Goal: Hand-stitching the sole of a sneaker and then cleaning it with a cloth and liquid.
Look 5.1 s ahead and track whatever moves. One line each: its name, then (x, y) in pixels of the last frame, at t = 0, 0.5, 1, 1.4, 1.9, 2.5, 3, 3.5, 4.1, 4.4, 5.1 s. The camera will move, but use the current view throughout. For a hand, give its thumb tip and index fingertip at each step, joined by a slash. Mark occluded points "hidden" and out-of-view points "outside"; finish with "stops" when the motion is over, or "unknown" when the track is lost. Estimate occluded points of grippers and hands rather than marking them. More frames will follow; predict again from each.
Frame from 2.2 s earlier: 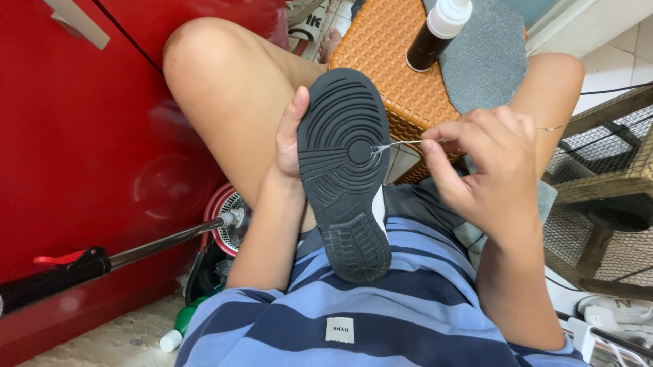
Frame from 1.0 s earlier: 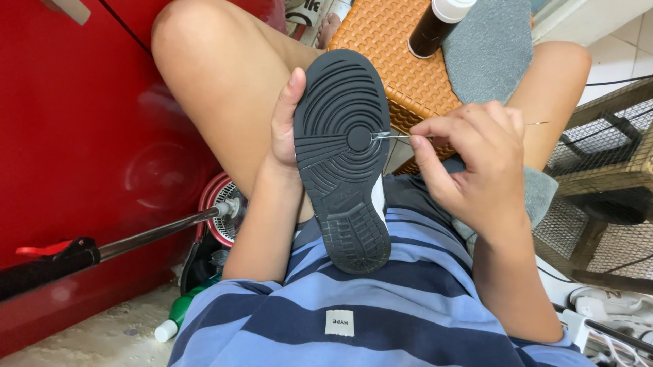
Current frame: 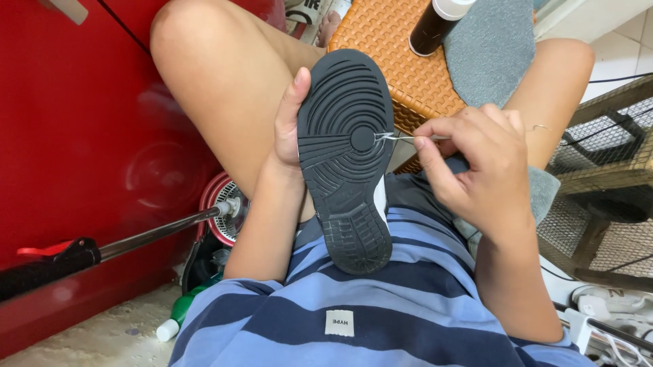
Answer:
thin metal pick tool: (435, 138) (436, 146) (431, 153) (430, 152) (433, 147) (423, 157) (431, 146) (438, 140) (433, 143) (424, 150) (424, 151)
left hand: (298, 77)/(336, 83) (297, 76)/(336, 82) (297, 76)/(335, 80) (296, 75)/(335, 79) (301, 75)/(339, 79) (302, 74)/(340, 76) (307, 71)/(346, 76) stops
right hand: (420, 139)/(421, 141) (421, 148)/(424, 152) (414, 155)/(415, 158) (414, 152)/(413, 156) (419, 146)/(418, 148) (405, 161)/(403, 161) (415, 145)/(415, 146) (422, 138)/(422, 140) (415, 141)/(416, 144) (406, 154)/(408, 152) (407, 156)/(409, 155)

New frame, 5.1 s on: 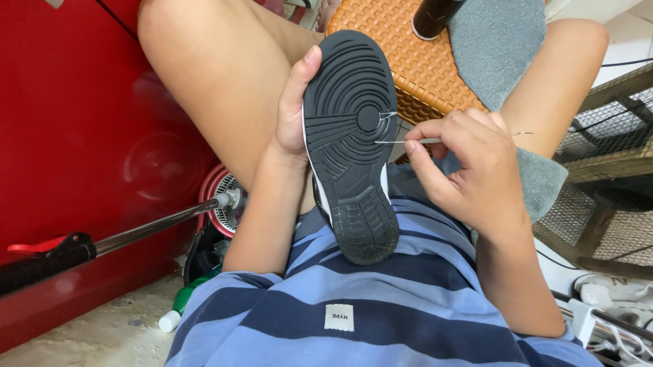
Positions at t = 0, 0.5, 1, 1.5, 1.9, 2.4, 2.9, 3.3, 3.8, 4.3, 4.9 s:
black-soled sneaker: (350, 147) (349, 144) (349, 145) (350, 145) (351, 146) (351, 146) (359, 146) (360, 142) (323, 36) outside outside
thin metal pick tool: (430, 141) (428, 139) (436, 135) (427, 141) (436, 139) (444, 138) (456, 140) (463, 141) (553, 12) outside outside
left hand: (308, 56)/(349, 60) (308, 52)/(351, 58) (309, 53)/(350, 60) (311, 54)/(351, 57) (312, 53)/(351, 59) (314, 53)/(351, 56) (324, 53)/(363, 57) (326, 52)/(369, 54) outside outside outside
right hand: (412, 146)/(414, 145) (411, 145)/(412, 144) (419, 138)/(420, 139) (410, 144)/(410, 144) (421, 143)/(419, 142) (430, 144)/(428, 142) (440, 146)/(438, 143) (446, 146)/(446, 142) (574, 24)/(581, 12) outside outside

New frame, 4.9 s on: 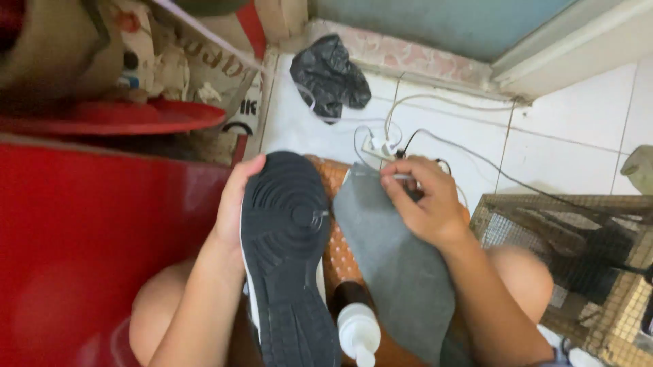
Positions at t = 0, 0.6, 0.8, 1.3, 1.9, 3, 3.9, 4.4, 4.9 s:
black-soled sneaker: (289, 260) (283, 251) (277, 259) (249, 262) (251, 286) (250, 289) (247, 296) stops
thin metal pick tool: (402, 176) (424, 172) (384, 210) (402, 227) (422, 203) (310, 263) (298, 263) (298, 259) (299, 257)
dark bottle with white pump: (356, 322) (356, 322) (356, 322) (365, 217) (341, 201) stops
left hand: (260, 156)/(292, 161) (232, 166)/(261, 179) (228, 172)/(255, 189) (205, 168)/(252, 176) (200, 202)/(246, 203) (197, 224)/(240, 217) (199, 223)/(242, 209) (202, 218)/(246, 209) (203, 220)/(250, 213)
right hand: (385, 182)/(384, 174) (406, 171)/(405, 164) (383, 273)/(359, 210) (361, 263)/(365, 215) (379, 249)/(407, 185) (335, 268)/(314, 258) (320, 266)/(303, 259) (319, 265)/(303, 254) (319, 261)/(304, 254)

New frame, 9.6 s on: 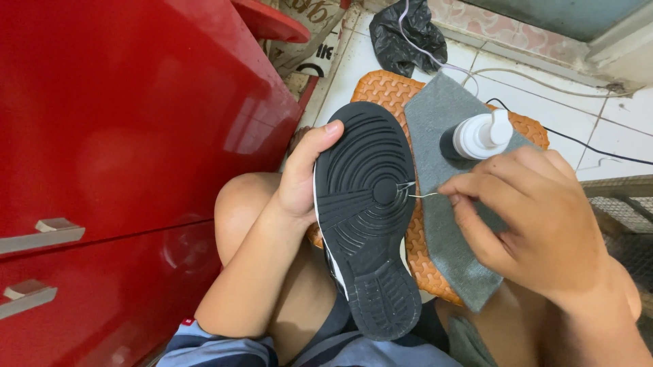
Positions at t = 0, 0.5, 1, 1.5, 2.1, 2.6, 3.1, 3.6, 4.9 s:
thin metal pick tool: (439, 193) (438, 193) (438, 192) (431, 190) (440, 183) (434, 184) (442, 182) (433, 188) (424, 182)
left hand: (330, 127)/(372, 136) (331, 127)/(373, 135) (331, 128)/(372, 139) (326, 127)/(370, 137) (327, 127)/(365, 138) (326, 128)/(363, 139) stops
right hand: (460, 202)/(446, 191) (458, 204)/(446, 192) (460, 202)/(446, 190) (453, 201)/(440, 187) (460, 192)/(450, 180) (454, 193)/(443, 181) (460, 189)/(453, 179) (453, 196)/(441, 186) (445, 192)/(435, 179)

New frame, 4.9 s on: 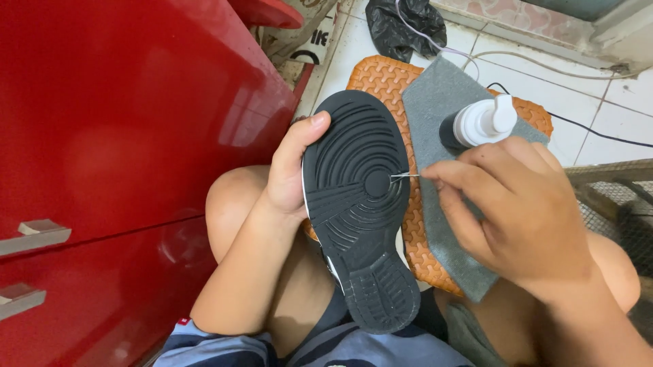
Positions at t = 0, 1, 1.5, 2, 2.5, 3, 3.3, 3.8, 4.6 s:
left hand: (316, 119)/(354, 131) (320, 120)/(359, 131) (325, 119)/(376, 123) (325, 117)/(369, 130) (327, 118)/(369, 127) (328, 118)/(371, 126) (329, 118)/(372, 126) (330, 118)/(376, 128) (330, 120)/(380, 128)
right hand: (443, 184)/(432, 171) (449, 189)/(430, 176) (450, 192)/(433, 181) (452, 191)/(433, 181) (458, 190)/(441, 182) (454, 184)/(437, 175) (451, 183)/(434, 175) stops

